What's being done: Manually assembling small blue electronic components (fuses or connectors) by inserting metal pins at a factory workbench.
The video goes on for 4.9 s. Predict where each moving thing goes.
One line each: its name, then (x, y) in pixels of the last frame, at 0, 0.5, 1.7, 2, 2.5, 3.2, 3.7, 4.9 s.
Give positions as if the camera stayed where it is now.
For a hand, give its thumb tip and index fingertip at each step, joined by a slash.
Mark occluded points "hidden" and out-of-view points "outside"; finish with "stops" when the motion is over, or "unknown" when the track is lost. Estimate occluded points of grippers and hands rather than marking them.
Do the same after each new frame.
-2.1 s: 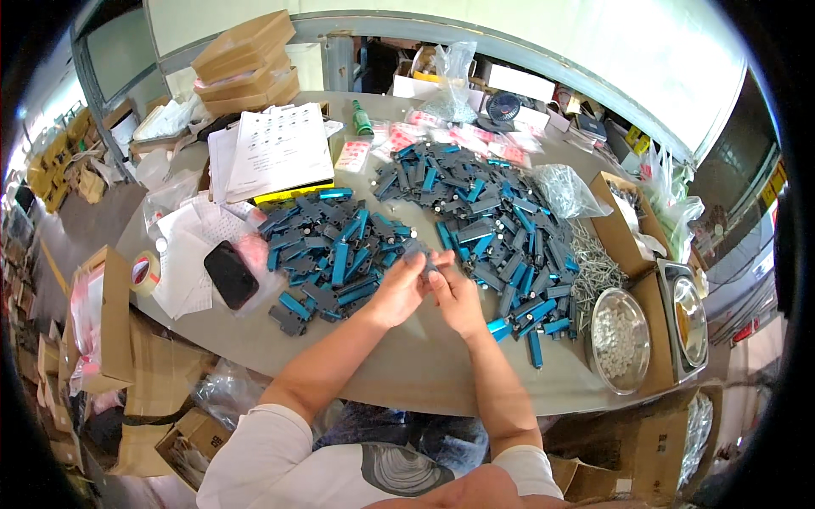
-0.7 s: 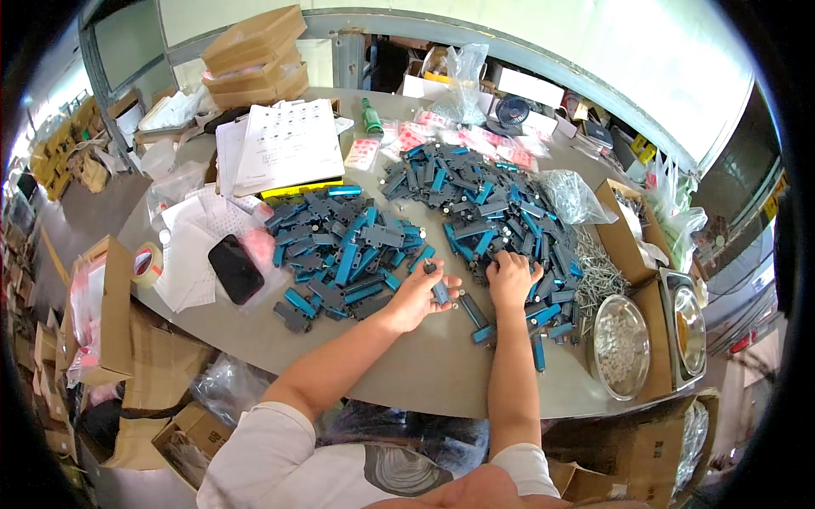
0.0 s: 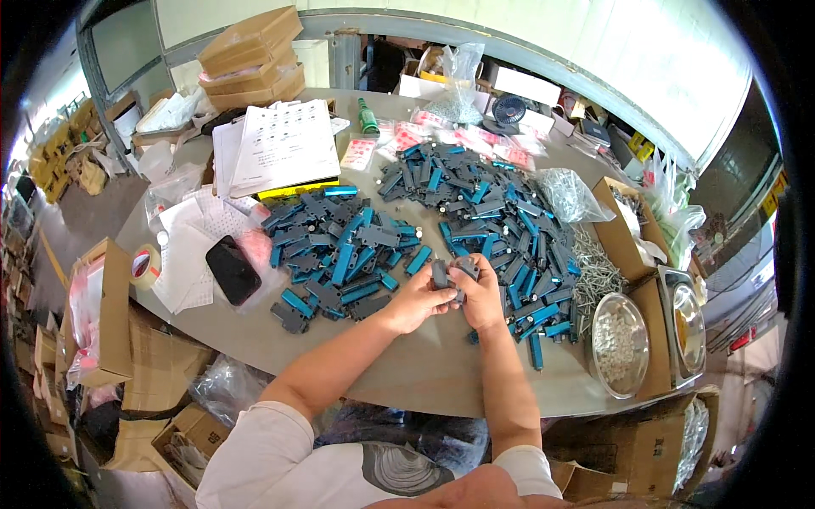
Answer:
grey and blue latch body: (439, 275) (432, 268) (419, 259) (424, 262) hidden hidden hidden hidden
grey plastic mounting plate: (466, 268) (452, 282) (426, 264) (427, 266) hidden hidden hidden hidden
grey and blue latch body: hidden hidden hidden hidden (485, 332) (490, 326) (468, 326) (441, 284)
left hand: (454, 292)/(453, 272) (450, 283)/(450, 264) (410, 251)/(423, 245) (414, 252)/(430, 250) (381, 236)/(351, 204) (472, 343)/(480, 332) (460, 328)/(469, 317) (445, 269)/(449, 270)
right hand: (459, 269)/(465, 265) (460, 279)/(448, 278) (447, 269)/(448, 273) (435, 278)/(432, 285) (493, 283)/(493, 276) (495, 268)/(497, 263) (529, 258)/(534, 261) (492, 260)/(495, 258)

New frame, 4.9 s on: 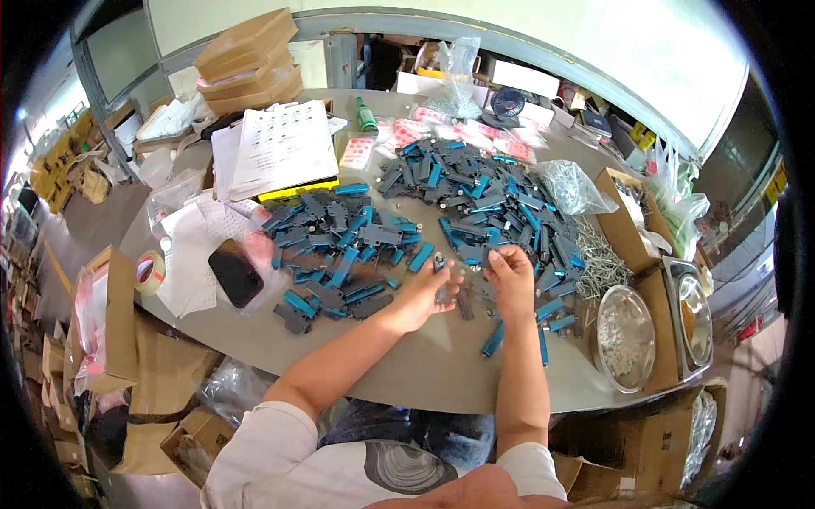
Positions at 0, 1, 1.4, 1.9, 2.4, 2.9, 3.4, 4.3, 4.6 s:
grey and blue latch body: (442, 280) (444, 283) (447, 285) (430, 254) (431, 259) hidden hidden hidden hidden
grey plastic mounting plate: (488, 257) (454, 270) (454, 274) (435, 256) (434, 263) hidden hidden hidden hidden
grey and blue latch body: (463, 303) (463, 303) (463, 303) (463, 303) (463, 303) (463, 303) (461, 291) (425, 267) (424, 262)
grey plastic mounting plate: hidden hidden hidden hidden hidden hidden (498, 259) (430, 273) (433, 264)
left hand: (445, 266)/(450, 266) (438, 258)/(457, 267) (456, 281)/(459, 266) (436, 258)/(443, 245) (423, 244)/(438, 242) (374, 227)/(346, 198) (457, 305)/(455, 292) (411, 246)/(433, 256) (405, 243)/(431, 248)
right hand: (493, 254)/(496, 253) (463, 270)/(463, 260) (454, 267)/(461, 264) (445, 277)/(455, 275) (436, 281)/(443, 283) (487, 296)/(489, 277) (492, 266)/(500, 254) (444, 278)/(451, 281) (442, 274)/(442, 277)

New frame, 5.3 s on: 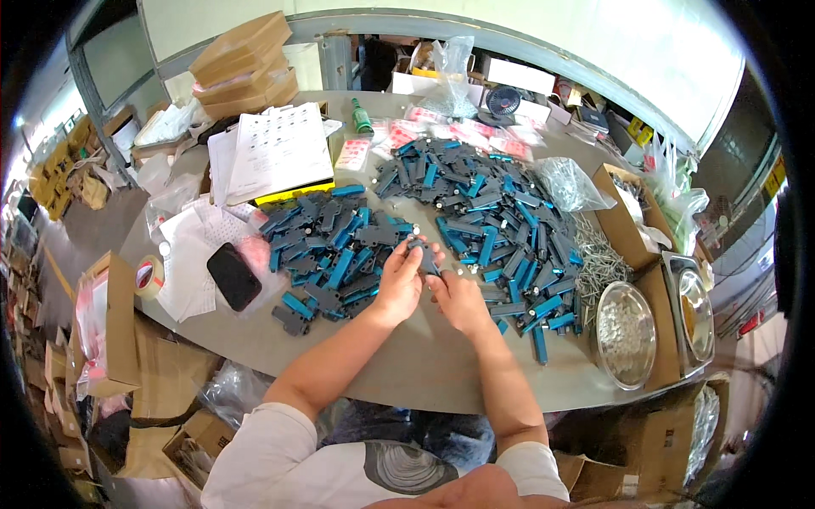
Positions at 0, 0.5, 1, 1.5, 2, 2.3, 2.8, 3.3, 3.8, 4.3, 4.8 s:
grey and blue latch body: hidden hidden (482, 294) (445, 277) (436, 284) (441, 287) (435, 278) (430, 272) (423, 250) (353, 229) hidden
grey plastic mounting plate: hidden hidden hidden hidden hidden (494, 266) (439, 263) (431, 263) (425, 253) (350, 228) hidden
left hand: (418, 248)/(425, 240) (433, 257)/(445, 260) (359, 222)/(342, 216) (444, 274)/(450, 272) (437, 268)/(441, 270) (444, 277)/(447, 272) (428, 264)/(440, 257) (429, 260)/(434, 251) (421, 249)/(425, 236) (369, 229)/(349, 216) (347, 219)/(310, 229)
right hand: (433, 277)/(441, 286) (436, 275)/(445, 285) (483, 296)/(483, 282) (458, 280)/(460, 270) (509, 273)/(508, 268) (490, 264)/(494, 259) (452, 282)/(455, 276) (440, 289)/(442, 283) (433, 275)/(441, 281) (482, 270)/(496, 264) (518, 275)/(519, 268)

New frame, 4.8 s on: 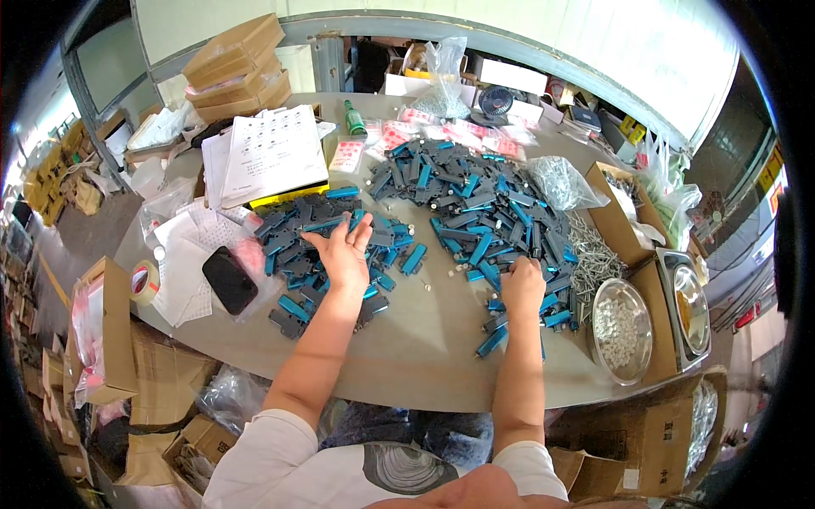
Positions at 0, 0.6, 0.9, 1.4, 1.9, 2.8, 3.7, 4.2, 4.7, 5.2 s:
grey and blue latch body: hidden (432, 282) (428, 292) (423, 274) (422, 268) (424, 254) (421, 256) hidden hidden hidden
grey plastic mounting plate: hidden hidden hidden (451, 256) (427, 268) (432, 256) (425, 260) hidden hidden hidden
left hand: (344, 221)/(307, 231) (433, 268)/(433, 259) (438, 284)/(441, 273) (421, 253)/(427, 254) (409, 245)/(429, 247) (428, 254)/(432, 245) (413, 245)/(429, 247) (365, 223)/(361, 208) (440, 287)/(442, 270) (442, 281)/(442, 273)
right hand: (515, 274)/(515, 267) (460, 267)/(470, 250) (493, 256)/(513, 253) (457, 272)/(463, 254) (435, 282)/(440, 273) (435, 273)/(442, 275) (428, 279)/(431, 281) (498, 283)/(503, 272) (469, 261)/(472, 255) (490, 267)/(500, 262)

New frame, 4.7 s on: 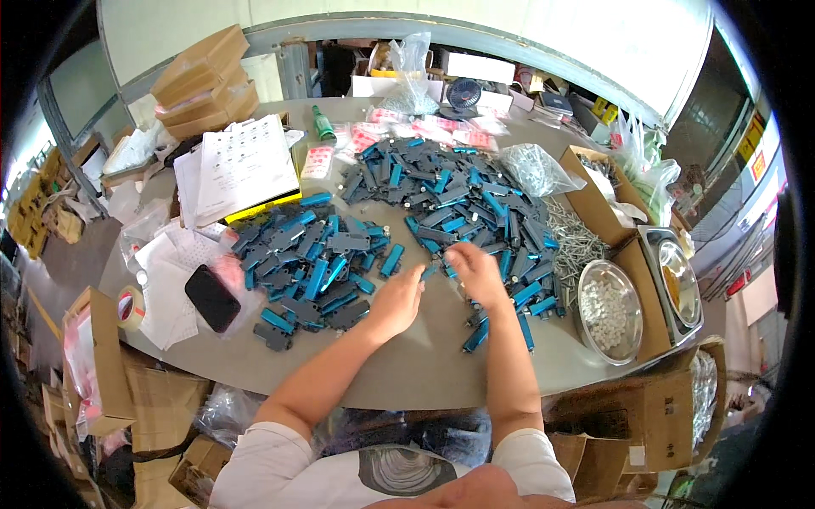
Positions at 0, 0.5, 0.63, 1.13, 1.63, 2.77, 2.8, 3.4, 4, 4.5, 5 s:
grey and blue latch body: (432, 270) (422, 273) (420, 273) (419, 289) (405, 281) (398, 257) (398, 257) (327, 234) hidden hidden hidden
grey plastic mounting plate: hidden hidden hidden hidden (478, 249) (402, 261) (402, 261) (325, 233) hidden hidden hidden
left hand: (421, 287)/(422, 269) (423, 281)/(422, 272) (422, 279)/(422, 269) (425, 279)/(426, 274) (391, 252)/(411, 274) (395, 253)/(408, 247) (392, 252)/(406, 246) (342, 231)/(348, 230) (420, 268)/(431, 265) (424, 268)/(433, 264) (430, 297)/(441, 269)
right hand: (448, 258)/(451, 251) (470, 262)/(480, 255) (480, 258)/(487, 247) (480, 254)/(487, 243) (468, 248)/(471, 249) (410, 272)/(413, 285) (408, 272)/(410, 288) (469, 268)/(489, 257) (448, 253)/(445, 245) (489, 231)/(487, 222) (452, 283)/(442, 282)

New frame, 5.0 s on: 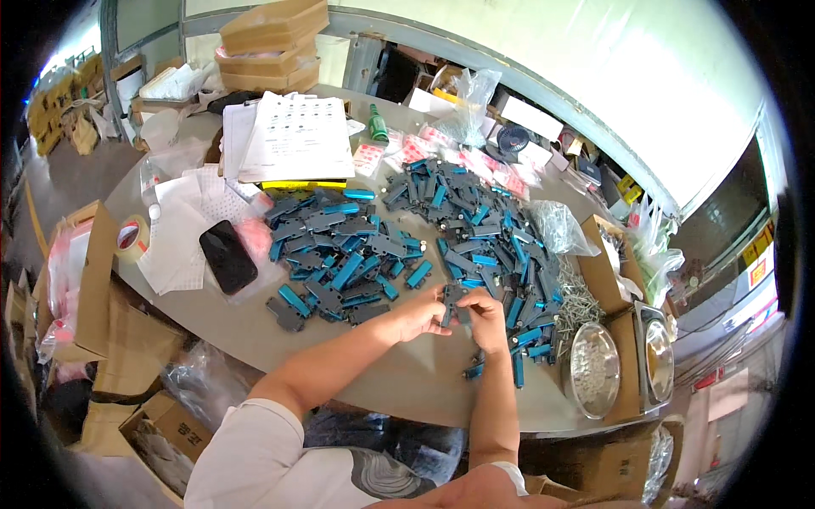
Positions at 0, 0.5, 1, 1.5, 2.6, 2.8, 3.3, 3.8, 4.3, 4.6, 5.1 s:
grey and blue latch body: (448, 310) (446, 310) (439, 304) (445, 301) (432, 278) (434, 281) (392, 246) hidden hidden hidden hidden
grey plastic mounting plate: (453, 295) (447, 290) (446, 299) (448, 300) (437, 281) (437, 285) (388, 244) hidden hidden hidden hidden
left hand: (445, 316)/(459, 293) (443, 300)/(456, 285) (445, 283)/(454, 293) (440, 279)/(451, 282) (429, 267)/(440, 267) (429, 268)/(444, 271) (407, 248)/(418, 258) (445, 303)/(449, 293) (445, 296)/(445, 292) (432, 291)/(433, 287) (451, 284)/(458, 289)
right hand: (465, 308)/(459, 305) (450, 312)/(444, 301) (437, 322)/(441, 310) (454, 295)/(460, 287) (440, 298)/(441, 305) (441, 301)/(439, 309) (483, 294)/(487, 299) (475, 310)/(490, 308) (470, 307)/(471, 304) (472, 302)/(471, 301) (457, 302)/(457, 295)

